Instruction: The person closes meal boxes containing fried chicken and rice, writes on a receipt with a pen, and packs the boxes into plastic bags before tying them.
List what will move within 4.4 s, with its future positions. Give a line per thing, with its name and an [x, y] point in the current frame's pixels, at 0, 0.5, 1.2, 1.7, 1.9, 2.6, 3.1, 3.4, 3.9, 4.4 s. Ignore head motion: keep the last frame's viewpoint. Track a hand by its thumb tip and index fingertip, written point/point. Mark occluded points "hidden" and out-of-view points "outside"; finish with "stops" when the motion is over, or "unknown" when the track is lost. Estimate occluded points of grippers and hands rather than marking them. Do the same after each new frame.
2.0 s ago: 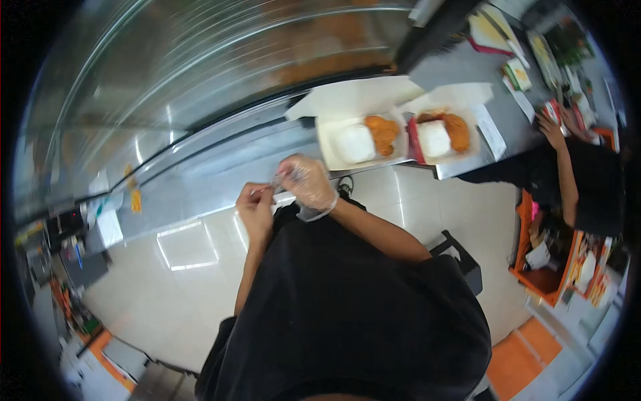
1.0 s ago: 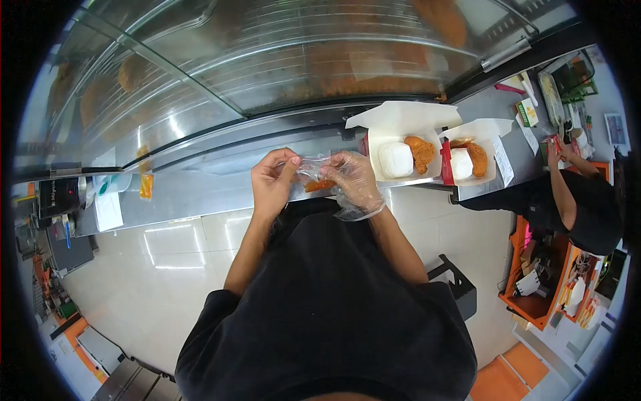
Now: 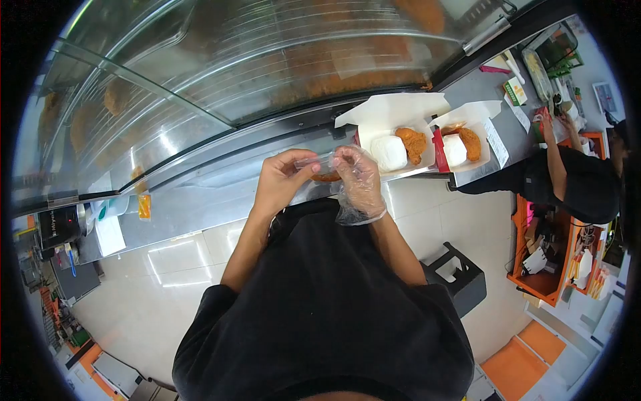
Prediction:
small clear sauce packet: [325, 169] [327, 174] [378, 178] [403, 155] [398, 141] [378, 145] hidden hidden hidden hidden
left hand: [317, 161]/[317, 155] [318, 162]/[318, 158] [370, 166]/[367, 165] [401, 144]/[400, 143] [394, 133]/[393, 130] [367, 144]/[361, 143] [383, 170]/[371, 166] [435, 226]/[426, 209] [412, 235]/[412, 231] [406, 225]/[405, 224]
right hand: [332, 159]/[331, 156] [330, 162]/[331, 159] [387, 168]/[392, 170] [411, 148]/[410, 143] [416, 138]/[420, 137] [446, 153]/[447, 156] [423, 180]/[423, 179] [398, 178]/[395, 179] [386, 207]/[382, 211] [426, 238]/[422, 235]

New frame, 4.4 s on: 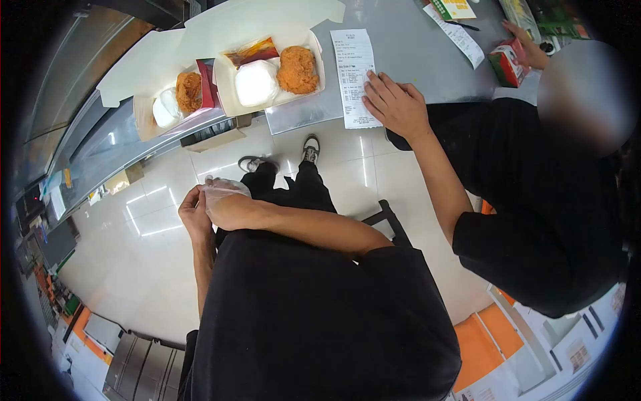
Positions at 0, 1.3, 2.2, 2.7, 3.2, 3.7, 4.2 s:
black pen: [463, 26] [463, 26] [463, 26] [463, 26] [460, 25] [462, 30] [425, 81]
left hand: [202, 186]/[205, 184] [123, 109]/[112, 107] [255, 102]/[256, 87] [367, 93]/[364, 76] [367, 92]/[363, 76] [367, 91]/[357, 67] [368, 89]/[346, 53]
right hand: [211, 205]/[212, 201] [312, 195]/[315, 190] [437, 34]/[433, 15] [409, 42]/[402, 23] [386, 82]/[385, 63] [393, 68]/[391, 57] [398, 55]/[403, 48]

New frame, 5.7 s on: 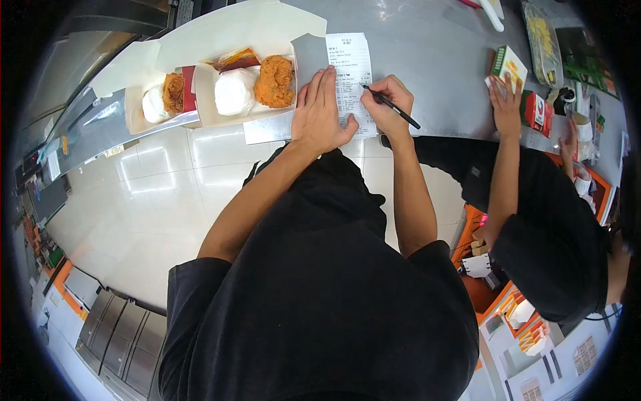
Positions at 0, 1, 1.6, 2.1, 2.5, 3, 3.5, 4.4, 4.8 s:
black pen: [392, 107] [394, 109] [397, 109] [399, 109] [392, 110] [396, 111] [397, 116] [397, 121] [403, 122]
right hand: [365, 90]/[371, 89] [366, 91]/[373, 91] [370, 91]/[377, 92] [371, 90]/[377, 91] [366, 95]/[373, 94] [369, 94]/[375, 94] [371, 98]/[377, 95] [370, 109]/[377, 107] [373, 108]/[379, 107]

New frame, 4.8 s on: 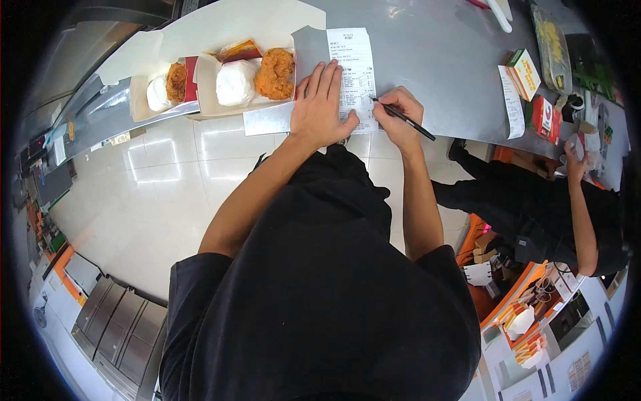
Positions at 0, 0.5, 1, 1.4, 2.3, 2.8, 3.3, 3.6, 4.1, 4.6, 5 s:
white and red meal box with chicken and rice: [247, 74] [247, 74] [247, 74] [247, 74] [247, 74] [247, 74] [247, 74] [251, 71] [313, 65] [308, 65] [309, 70]
long printed receipt: [354, 79] [354, 79] [354, 79] [354, 79] [379, 69] [410, 45] stops
black pen: [405, 118] [402, 118] [403, 119] [399, 122] [446, 73] [416, 48] [413, 37] [422, 45] stops
right hand: [374, 103]/[380, 102] [374, 104]/[381, 104] [374, 104]/[380, 105] [372, 103]/[376, 100] [425, 69]/[428, 65] [425, 51]/[426, 44] [408, 41]/[414, 22] [291, 29]/[305, 7] [382, 61]/[389, 59] [369, 74]/[380, 67] [369, 85]/[376, 69]

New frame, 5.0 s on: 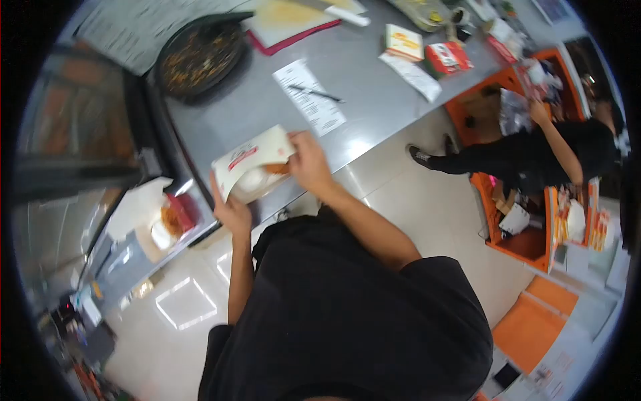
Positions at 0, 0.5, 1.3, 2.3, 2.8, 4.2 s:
left hand: [225, 189]/[212, 168] [223, 190]/[211, 165] [221, 199]/[215, 171] [222, 188]/[211, 172] [229, 193]/[217, 171] [251, 197]/[234, 162]
right hand: [293, 152]/[288, 139] [295, 151]/[287, 135] [301, 161]/[282, 136] [302, 159]/[283, 135] [302, 160]/[283, 136] [276, 181]/[254, 147]

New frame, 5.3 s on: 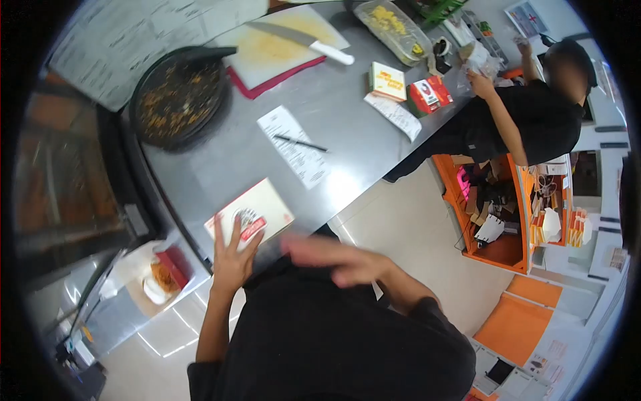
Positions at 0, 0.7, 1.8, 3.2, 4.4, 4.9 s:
white and red meal box with chicken and rice: [249, 218] [258, 201] [258, 201] [244, 212] [247, 208] [258, 169]
left hand: [254, 247]/[261, 230] [260, 236]/[254, 215] [262, 235]/[256, 214] [261, 236]/[253, 217] [263, 231]/[259, 220] [271, 190]/[257, 144]
right hand: [324, 278]/[290, 255] [452, 96]/[445, 95] [444, 57]/[441, 60] [280, 230]/[275, 225] [277, 221]/[285, 212] [346, 173]/[348, 162]

